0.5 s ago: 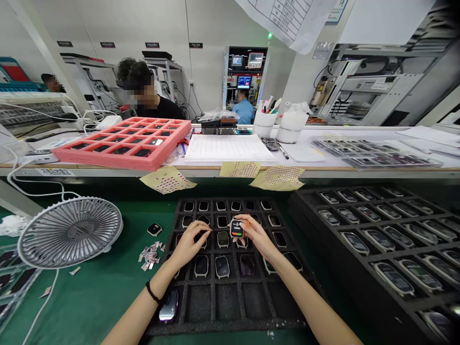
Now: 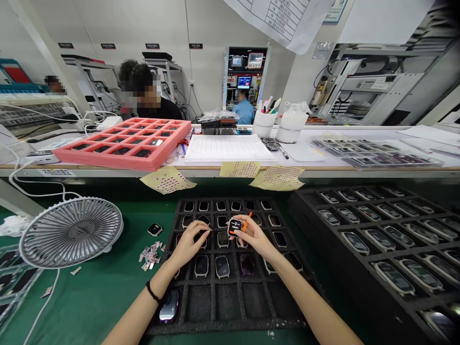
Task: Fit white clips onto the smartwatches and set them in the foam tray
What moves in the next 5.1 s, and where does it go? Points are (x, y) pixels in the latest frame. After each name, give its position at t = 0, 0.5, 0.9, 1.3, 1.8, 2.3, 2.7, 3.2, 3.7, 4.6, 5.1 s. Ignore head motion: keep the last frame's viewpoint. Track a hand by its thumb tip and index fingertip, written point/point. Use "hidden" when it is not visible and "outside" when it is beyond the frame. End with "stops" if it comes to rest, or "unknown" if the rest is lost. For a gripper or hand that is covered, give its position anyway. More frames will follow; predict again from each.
smartwatch with silver case: (235, 227) (237, 229) (234, 227) (236, 229) (238, 228) (241, 233) (238, 230) (235, 233) (233, 233) (215, 228) (217, 229)
left hand: (209, 231)/(212, 232) (208, 232)/(212, 232) (209, 231)/(212, 233) (208, 232)/(212, 233) (208, 232)/(212, 232) (208, 232)/(211, 232) (208, 232)/(211, 232) (225, 240)/(227, 224) (233, 240)/(239, 225) (224, 228)/(221, 221) (227, 232)/(222, 220)
right hand: (236, 231)/(234, 220) (241, 223)/(236, 221) (237, 229)/(234, 220) (236, 229)/(235, 222) (236, 230)/(236, 221) (237, 225)/(238, 225) (232, 236)/(235, 224) (235, 231)/(232, 222) (234, 231)/(230, 220) (246, 222)/(239, 231) (252, 222)/(242, 230)

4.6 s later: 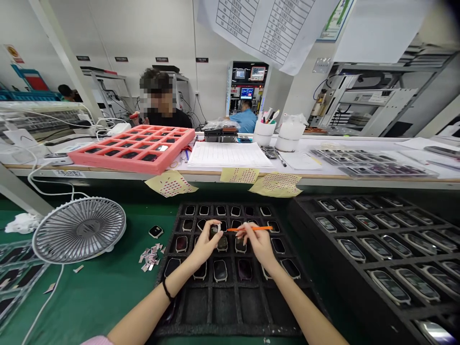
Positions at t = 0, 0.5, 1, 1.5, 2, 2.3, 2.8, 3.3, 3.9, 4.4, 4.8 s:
smartwatch with silver case: (214, 231) (216, 232) (217, 232) (220, 229) (222, 237) (198, 302) (198, 305) (194, 302) stops
orange stick tool: (250, 229) (251, 231) (251, 232) (256, 229) (259, 227) (258, 229) (225, 284) (157, 266) (114, 285) (123, 275) (123, 275)
left hand: (223, 231)/(220, 225) (225, 235)/(222, 223) (226, 235)/(223, 222) (227, 239)/(221, 217) (224, 247)/(225, 226) (197, 308)/(208, 279) (194, 307)/(199, 276) (149, 288)/(156, 277) (149, 270)/(154, 257) (159, 235)/(159, 225) (154, 239)/(156, 228)
right hand: (244, 226)/(238, 235) (250, 225)/(240, 233) (249, 227)/(239, 234) (253, 224)/(242, 230) (257, 221)/(246, 225) (255, 223)/(245, 227) (223, 269)/(213, 280) (196, 326)/(188, 297) outside/(181, 312) outside/(186, 321) outside/(186, 321)

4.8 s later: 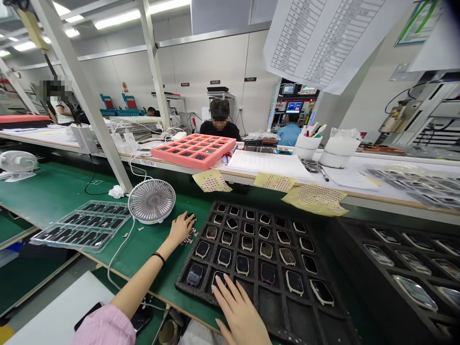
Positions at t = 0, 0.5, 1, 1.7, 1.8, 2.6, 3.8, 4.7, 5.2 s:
black smartwatch screen: (191, 217) (192, 218) (194, 215) (194, 215) (194, 215) (194, 215) (210, 217) (230, 235) (230, 231)
small white sticker: hidden hidden hidden hidden hidden hidden (236, 216) (233, 232) (233, 232)
left hand: (192, 221)/(194, 214) (192, 221)/(193, 212) (245, 209)/(248, 206) (295, 200)/(295, 201) (297, 200)/(296, 202) (298, 200)/(293, 205) (212, 222)/(209, 208) (232, 243)/(238, 222) (231, 241)/(234, 218)
right hand: (221, 317)/(210, 286) (221, 319)/(209, 288) (290, 206)/(278, 198) (303, 201)/(298, 200) (305, 201)/(301, 201) unknown

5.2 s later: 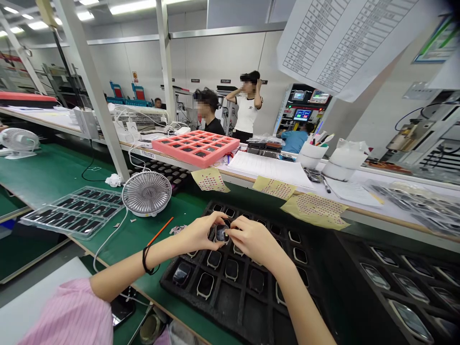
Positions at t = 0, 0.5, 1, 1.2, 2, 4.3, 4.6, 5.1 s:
black smartwatch screen: (221, 234) (220, 227) (223, 233) (224, 246) (222, 248) (223, 243) stops
white pen: (326, 185) (326, 185) (326, 185) (326, 185) hidden hidden (246, 231) (244, 229)
small white sticker: (224, 235) (224, 234) (224, 234) (225, 237) (226, 248) stops
left hand: (222, 244)/(228, 220) (221, 237)/(224, 212) (222, 239)/(229, 225) (224, 249)/(231, 242) (224, 256)/(228, 245) (223, 252)/(222, 240) (228, 254)/(223, 241) (229, 255)/(223, 242)
right hand: (232, 236)/(228, 236) (236, 234)/(221, 225) (252, 218)/(243, 211) (299, 190)/(293, 187) (323, 181)/(318, 180) unknown

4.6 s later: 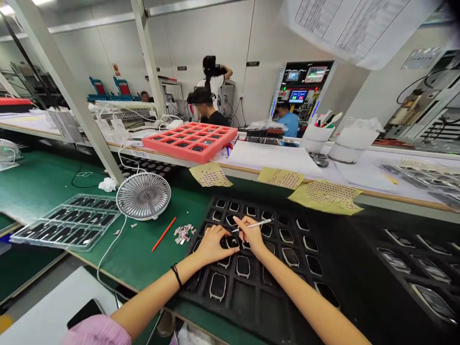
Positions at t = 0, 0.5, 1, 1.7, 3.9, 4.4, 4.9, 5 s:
white pen: (254, 225) (251, 222) (249, 223) (249, 222) hidden hidden hidden (275, 128)
left hand: (237, 251)/(230, 238) (238, 251)/(231, 239) (238, 252)/(231, 240) (238, 252)/(231, 240) (216, 122)/(214, 124) (240, 139)/(240, 141) stops

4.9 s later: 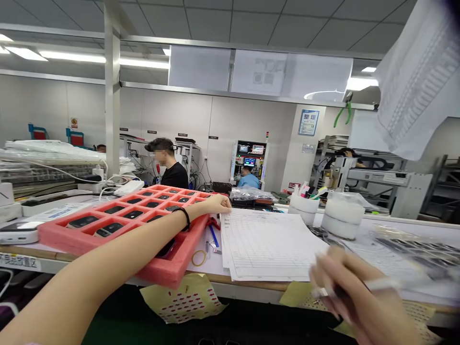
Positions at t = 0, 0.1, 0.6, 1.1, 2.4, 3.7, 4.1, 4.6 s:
white pen: hidden (319, 224) (243, 209) stops
left hand: (230, 212)/(228, 213) (231, 212)/(228, 212) (231, 212)/(228, 212) (224, 227)/(228, 219) stops

